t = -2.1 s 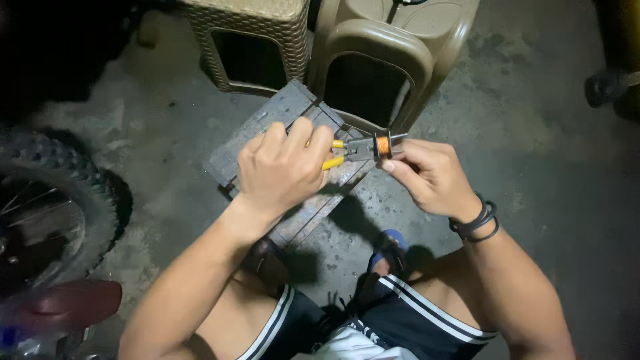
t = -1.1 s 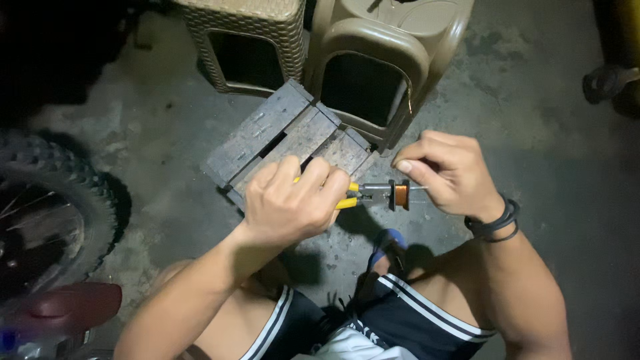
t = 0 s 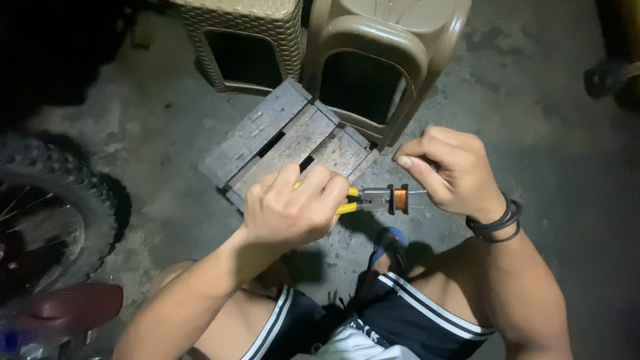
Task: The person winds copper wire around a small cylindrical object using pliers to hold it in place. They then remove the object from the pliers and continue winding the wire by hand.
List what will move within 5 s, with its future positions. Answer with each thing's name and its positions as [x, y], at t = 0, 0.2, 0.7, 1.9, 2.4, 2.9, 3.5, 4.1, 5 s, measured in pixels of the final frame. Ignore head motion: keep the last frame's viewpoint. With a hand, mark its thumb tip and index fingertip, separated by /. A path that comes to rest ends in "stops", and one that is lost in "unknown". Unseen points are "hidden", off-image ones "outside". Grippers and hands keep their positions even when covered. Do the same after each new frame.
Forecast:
yellow-handled pliers: [361, 200] [353, 181] [353, 167] [358, 168] [368, 200] [358, 176] [368, 192] [362, 184] [358, 179]
small black bobbin of copper wire: [399, 199] [392, 176] [384, 162] [390, 162] [404, 200] [396, 171] [404, 191] [401, 181] [390, 177]
left hand: [334, 187]/[326, 189] [327, 167]/[315, 179] [327, 158]/[316, 171] [327, 159]/[318, 170] [337, 183]/[331, 195] [332, 164]/[320, 175] [343, 168]/[331, 189] [340, 172]/[330, 179] [336, 167]/[325, 177]
right hand: [405, 155]/[397, 162] [401, 168]/[398, 178] [404, 188]/[397, 185] [401, 194]/[399, 190] [415, 170]/[406, 173] [394, 182]/[402, 191] [427, 188]/[421, 185] [404, 167]/[396, 173] [404, 178]/[401, 177]

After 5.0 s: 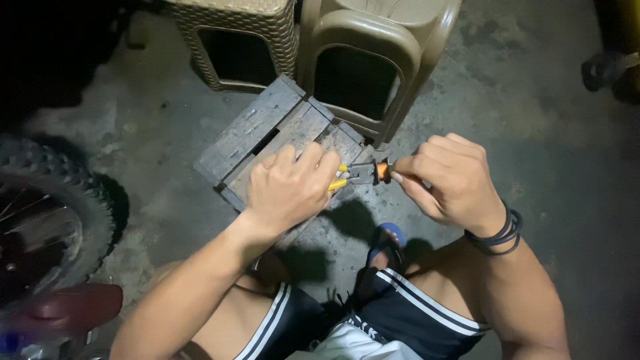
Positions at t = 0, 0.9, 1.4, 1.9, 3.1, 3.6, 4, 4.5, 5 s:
yellow-handled pliers: [351, 175] [346, 150] [354, 181] [354, 184] [357, 187] [345, 161] [358, 204] [345, 154] [350, 169]
small black bobbin of copper wire: [382, 172] [379, 140] [384, 179] [393, 180] [396, 184] [377, 153] [395, 202] [382, 147] [383, 163]
left hand: [329, 164]/[317, 174] [319, 145]/[308, 153] [333, 171]/[324, 176] [332, 175]/[319, 182] [334, 182]/[325, 186] [317, 157]/[309, 167] [331, 193]/[322, 201] [319, 148]/[308, 157] [322, 161]/[316, 171]
right hand: [396, 173]/[393, 172] [384, 163]/[382, 169] [395, 172]/[393, 174] [398, 169]/[394, 179] [400, 179]/[390, 182] [391, 190]/[387, 192] [402, 168]/[396, 174] [378, 172]/[381, 178] [390, 183]/[388, 189]

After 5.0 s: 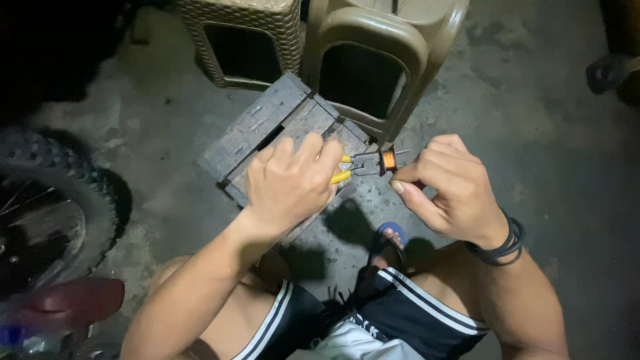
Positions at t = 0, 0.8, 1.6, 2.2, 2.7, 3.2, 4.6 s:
yellow-handled pliers: [355, 166] [373, 203] [362, 173] [370, 202] [378, 183] [370, 146] [372, 137]
small black bobbin of copper wire: [388, 160] [417, 203] [394, 171] [407, 204] [418, 182] [414, 134] [407, 134]
left hand: [327, 158]/[321, 168] [353, 188]/[339, 195] [337, 161]/[331, 170] [355, 190]/[341, 188] [381, 195]/[343, 168] [392, 161]/[359, 121] [358, 130]/[344, 134]
right hand: [395, 180]/[393, 186] [415, 163]/[408, 171] [402, 169]/[402, 174] [410, 173]/[405, 182] [414, 160]/[405, 160] [413, 144]/[411, 131] [410, 149]/[406, 141]

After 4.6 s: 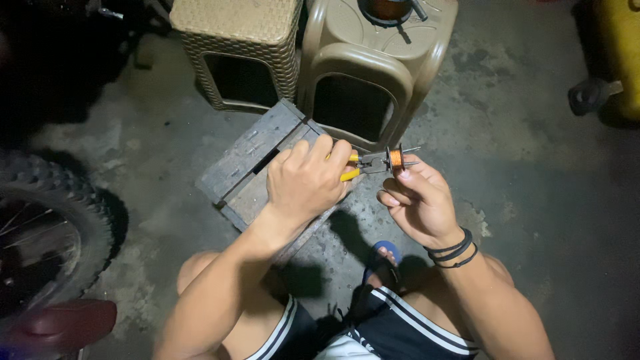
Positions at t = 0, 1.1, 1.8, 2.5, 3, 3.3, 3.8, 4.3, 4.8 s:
small black bobbin of copper wire: [395, 160] [392, 156] [387, 155] [383, 154] stops
left hand: [348, 158]/[336, 161] [347, 159]/[335, 159] [342, 159]/[330, 160] [339, 159]/[327, 159] [338, 161]/[325, 161] [337, 157]/[324, 160] stops
right hand: [399, 173]/[396, 166] [395, 174]/[388, 165] [392, 175]/[385, 170] stops

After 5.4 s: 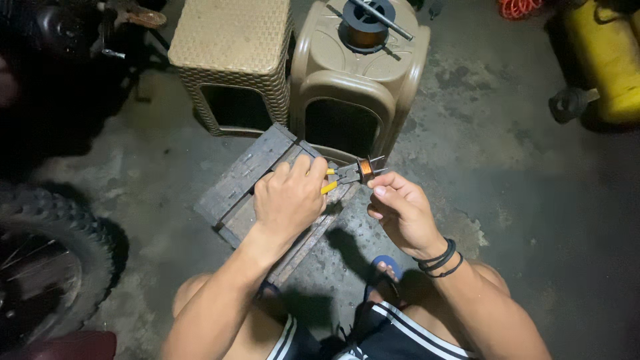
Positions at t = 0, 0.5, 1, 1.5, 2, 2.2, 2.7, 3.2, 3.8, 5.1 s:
yellow-handled pliers: [340, 177] [339, 177] [340, 176] [335, 175] [335, 180] [338, 193] [346, 218] [347, 222] [326, 187] [322, 194]
small black bobbin of copper wire: [366, 170] [365, 170] [365, 168] [360, 167] [359, 173] [364, 188] [374, 217] [376, 221] [349, 178] [349, 184]
left hand: [320, 177]/[313, 180] [321, 178]/[312, 180] [319, 177]/[313, 179] [315, 175]/[309, 178] [314, 179]/[311, 185] [313, 187]/[311, 194] [324, 207]/[320, 213] [320, 213]/[319, 214] [308, 188]/[299, 192] [304, 198]/[294, 202]
right hand: [374, 189]/[369, 183] [374, 190]/[368, 184] [375, 191]/[369, 186] [372, 195]/[368, 189] [376, 198]/[371, 194] [382, 194]/[377, 194] [378, 190]/[376, 189] [374, 197]/[372, 195] [360, 209]/[357, 206] [353, 212]/[351, 214]

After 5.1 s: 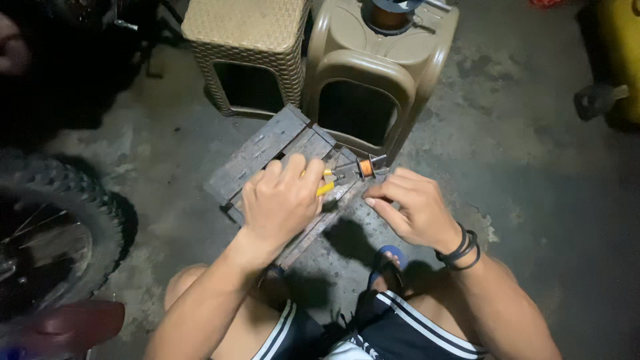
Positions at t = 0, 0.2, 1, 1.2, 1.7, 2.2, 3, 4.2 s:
yellow-handled pliers: [337, 177] [335, 177] [351, 211] [353, 215] [329, 164] [337, 180] [354, 217] [327, 180]
small black bobbin of copper wire: [365, 168] [361, 169] [382, 211] [384, 215] [358, 153] [366, 174] [385, 215] [353, 173]
left hand: [318, 180]/[308, 184] [315, 174]/[305, 181] [333, 203]/[325, 202] [330, 205]/[324, 206] [315, 166]/[301, 166] [320, 177]/[313, 183] [333, 207]/[326, 207] [307, 172]/[299, 181]
right hand: [367, 197]/[366, 198] [376, 202]/[373, 200] [374, 168]/[368, 169] [373, 165]/[368, 167] [367, 180]/[364, 183] [381, 214]/[377, 210] [389, 171]/[386, 171] [371, 195]/[369, 193]

